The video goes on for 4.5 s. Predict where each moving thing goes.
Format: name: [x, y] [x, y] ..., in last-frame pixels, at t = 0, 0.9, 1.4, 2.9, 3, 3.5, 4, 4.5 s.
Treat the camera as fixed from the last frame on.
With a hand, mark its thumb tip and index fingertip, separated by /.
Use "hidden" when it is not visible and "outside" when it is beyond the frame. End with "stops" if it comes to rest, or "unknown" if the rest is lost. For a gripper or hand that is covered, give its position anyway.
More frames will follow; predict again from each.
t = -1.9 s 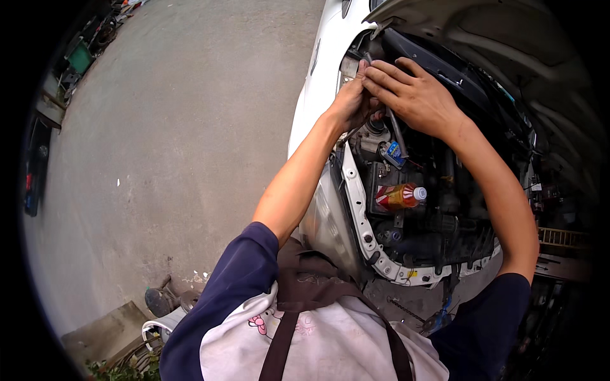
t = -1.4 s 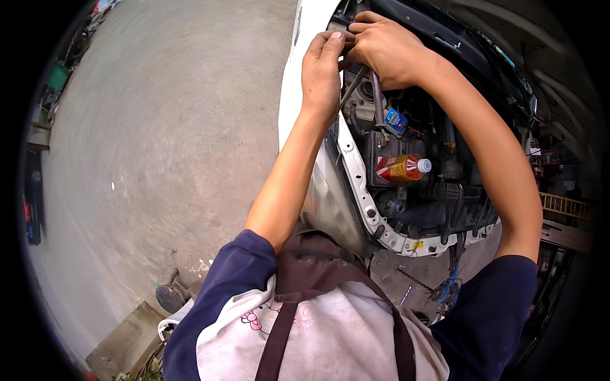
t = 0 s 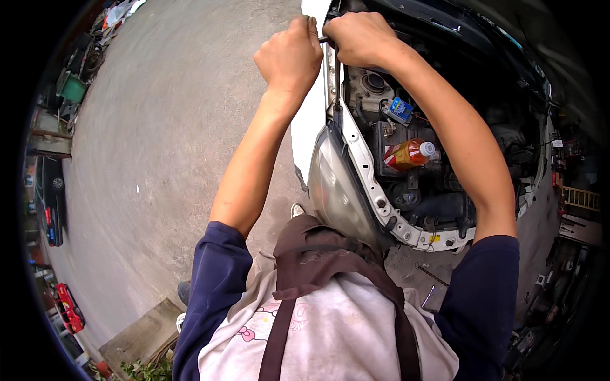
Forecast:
metal T-handle socket wrench: [335, 62] [340, 54] [335, 40] [328, 63] [327, 66] [337, 69] [330, 70] [327, 68]
left hand: [314, 22]/[305, 26] [342, 8]/[335, 19] outside/[357, 6] [332, 71]/[324, 56] [331, 71]/[323, 58] [331, 72]/[337, 54] [316, 66]/[312, 65] [294, 54]/[295, 53]
right hand: [350, 47]/[338, 41] [335, 60]/[342, 76] [328, 39]/[333, 55] [326, 47]/[322, 45] [331, 51]/[325, 46] [330, 52]/[327, 46] [328, 55]/[323, 50] [313, 39]/[311, 39]

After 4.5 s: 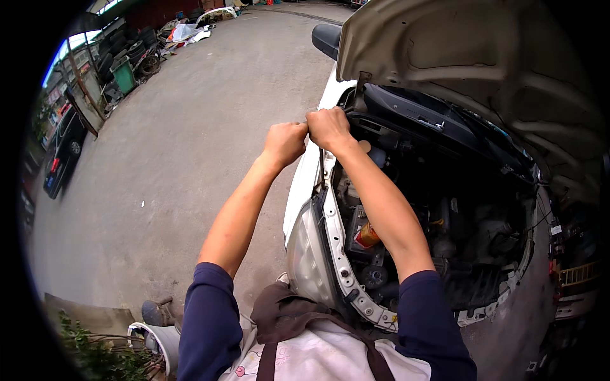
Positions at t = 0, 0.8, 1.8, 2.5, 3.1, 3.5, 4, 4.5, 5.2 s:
metal T-handle socket wrench: [320, 152] [323, 149] [415, 196] [339, 363] outside [365, 366] [377, 315] [382, 303] [379, 287]
left hand: [299, 136]/[300, 136] [307, 126]/[311, 124] [330, 209]/[307, 192] [322, 215]/[296, 203] [324, 229]/[283, 214] [329, 277]/[334, 262] [354, 300]/[361, 291] [378, 300]/[380, 291] [394, 306]/[402, 298]
right hand: [316, 128]/[315, 128] [322, 132]/[328, 129] [466, 166]/[472, 179] outside outside outside/[370, 380] [385, 326]/[391, 323] [392, 293]/[392, 288] [363, 291]/[382, 268]

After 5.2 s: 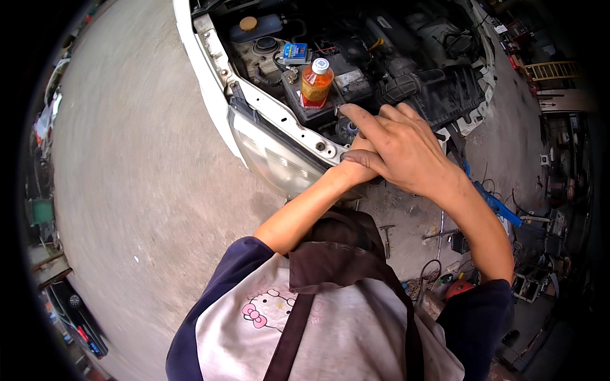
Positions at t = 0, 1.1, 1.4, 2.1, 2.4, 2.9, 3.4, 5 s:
metal T-handle socket wrench: [367, 138] [409, 144] [409, 148] [383, 142] [379, 134] [366, 138] [374, 132] [366, 150]
left hand: [398, 150]/[400, 135] [410, 149]/[414, 144] [414, 154]/[412, 147] [391, 159]/[386, 131] [351, 107]/[372, 107] [357, 107]/[371, 112] [382, 112]/[376, 124] [362, 112]/[364, 105]
right hand: [354, 155]/[356, 114] [373, 95]/[386, 88] [399, 92]/[392, 87] [375, 90]/[371, 89] [408, 131]/[413, 139] [372, 152]/[376, 145] [370, 141]/[379, 130] [373, 120]/[379, 132]

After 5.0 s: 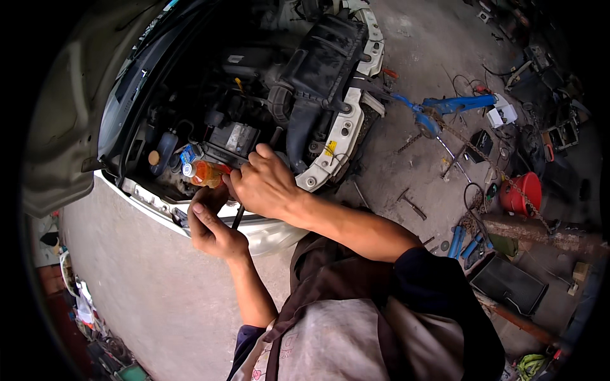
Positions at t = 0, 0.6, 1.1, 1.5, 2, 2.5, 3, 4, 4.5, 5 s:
metal T-handle socket wrench: [240, 210] [243, 206] [250, 215] [248, 213] [241, 207] [240, 186] [252, 193] [248, 203] [263, 200] [424, 249]
left hand: [195, 207]/[207, 188] [195, 228]/[214, 211] [198, 242]/[216, 227] [196, 242]/[214, 229] [182, 196]/[200, 193] [192, 149]/[210, 150] [200, 163]/[217, 163] [291, 220]/[287, 210] [298, 218]/[294, 206] [300, 215]/[296, 204]
right hand: [234, 180]/[249, 180] [257, 201]/[256, 189] [274, 216]/[281, 214] [267, 215]/[276, 215] [253, 219]/[262, 221] [250, 201]/[257, 198] [253, 200]/[271, 200] [245, 200]/[248, 210] [277, 187]/[278, 195] [425, 243]/[418, 244]

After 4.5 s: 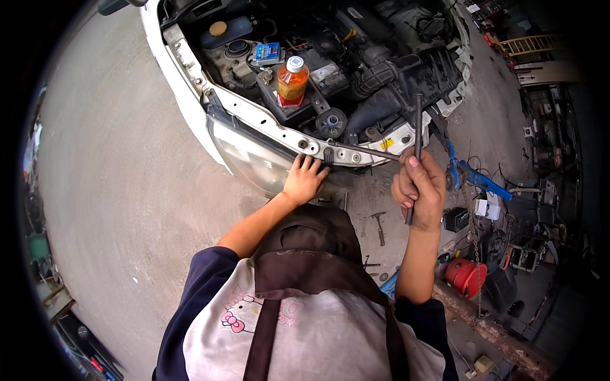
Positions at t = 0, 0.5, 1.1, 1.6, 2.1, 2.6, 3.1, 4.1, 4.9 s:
metal T-handle socket wrench: [386, 155] [435, 267] [392, 287] [364, 271] [325, 315] [327, 310] [390, 287] [433, 241] [446, 198]
left hand: [324, 181]/[327, 168] [325, 180]/[329, 168] [269, 250]/[272, 246] [307, 260]/[308, 252] [363, 217]/[370, 208] [450, 266]/[456, 264] [418, 237]/[419, 230] [447, 202]/[446, 201] [450, 186]/[446, 185]
right hand: [416, 156]/[404, 162] [439, 262]/[433, 261] [388, 288]/[384, 290] [363, 274]/[364, 277] [320, 314]/[313, 314] [332, 310]/[325, 310] [390, 285]/[385, 285] [432, 251]/[432, 247] [447, 201]/[447, 202]

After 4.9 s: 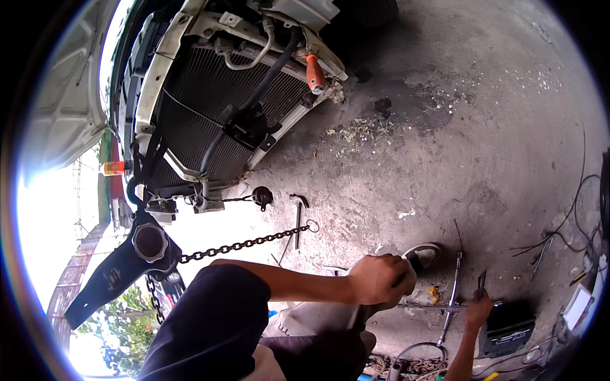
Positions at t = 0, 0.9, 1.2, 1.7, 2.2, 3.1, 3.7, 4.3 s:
metal T-handle socket wrench: [479, 286] [489, 228] [483, 167] [563, 281] [546, 276] [510, 300] [537, 272] hidden
orange-handled screwdriver: [313, 65] [313, 65] [313, 65] [315, 74] [357, 208] [371, 292] [383, 281] [383, 281]
left hand: [405, 281]/[402, 272] [436, 275]/[427, 273] [441, 266]/[430, 266] [336, 88]/[316, 101] [365, 239]/[359, 245] [372, 308]/[365, 309] [417, 278]/[416, 281] [445, 148]/[438, 151]
right hand: [478, 292]/[478, 294] [493, 236]/[495, 236] [486, 178]/[485, 180] [566, 290]/[563, 292] [543, 288]/[541, 288] [512, 310]/[511, 299] [536, 278]/[535, 275] unknown

